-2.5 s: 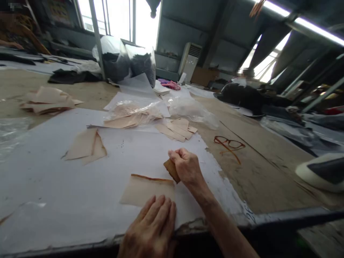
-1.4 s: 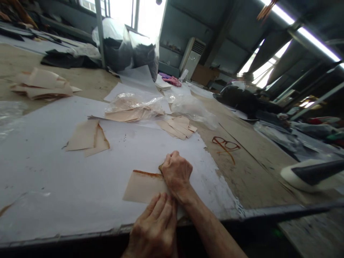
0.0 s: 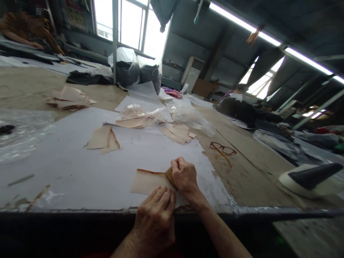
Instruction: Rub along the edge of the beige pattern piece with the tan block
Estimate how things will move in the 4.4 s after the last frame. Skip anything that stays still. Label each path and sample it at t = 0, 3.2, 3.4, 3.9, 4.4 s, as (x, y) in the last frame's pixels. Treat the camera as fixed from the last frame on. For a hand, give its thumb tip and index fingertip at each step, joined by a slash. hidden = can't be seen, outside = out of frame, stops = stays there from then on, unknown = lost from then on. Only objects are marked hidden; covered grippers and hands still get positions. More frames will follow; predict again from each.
tan block: (170, 176) (179, 180) (172, 180) (165, 171) (167, 178)
right hand: (175, 159)/(174, 164) (183, 163)/(179, 166) (177, 165)/(175, 168) (172, 158)/(171, 160) (172, 166)/(171, 169)

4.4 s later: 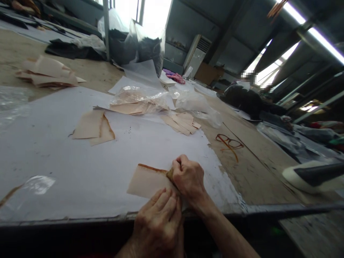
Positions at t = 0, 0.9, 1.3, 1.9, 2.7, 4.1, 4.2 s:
tan block: (170, 175) (173, 165) (165, 173) (172, 169) (158, 155) (166, 146) (172, 171)
left hand: (178, 214)/(185, 200) (180, 217)/(184, 198) (178, 217)/(184, 199) (179, 220)/(184, 198) (177, 214)/(183, 196) (174, 213)/(188, 203) (175, 215)/(186, 210)
right hand: (177, 161)/(175, 165) (182, 152)/(179, 156) (171, 158)/(170, 161) (178, 151)/(175, 154) (167, 143)/(167, 146) (172, 135)/(169, 142) (178, 153)/(176, 158)

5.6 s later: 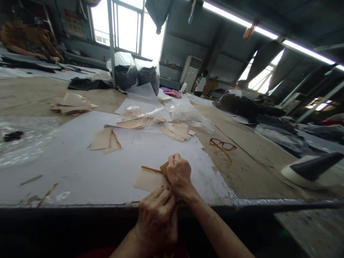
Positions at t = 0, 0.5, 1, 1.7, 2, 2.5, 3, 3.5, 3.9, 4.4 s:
tan block: (164, 170) (157, 167) (165, 154) (153, 159) (167, 153) (154, 159) (156, 166) (166, 158) (155, 163) (151, 155)
beige pattern piece with brown edge: (156, 181) (151, 177) (153, 178) (151, 176) (154, 177) (153, 179) (152, 177) (157, 179) (155, 176) (159, 177)
left hand: (174, 207)/(179, 206) (171, 206)/(181, 193) (174, 205)/(179, 188) (172, 203)/(179, 188) (174, 205)/(179, 189) (172, 202)/(178, 190) (172, 202)/(178, 194) (174, 203)/(179, 195) (172, 201)/(179, 195) (173, 199)/(181, 198)
right hand: (174, 155)/(173, 161) (164, 154)/(165, 157) (174, 145)/(172, 149) (161, 149)/(162, 151) (174, 143)/(173, 147) (163, 149)/(163, 149) (163, 155)/(164, 159) (170, 146)/(169, 151) (160, 151)/(161, 155) (156, 144)/(157, 145)

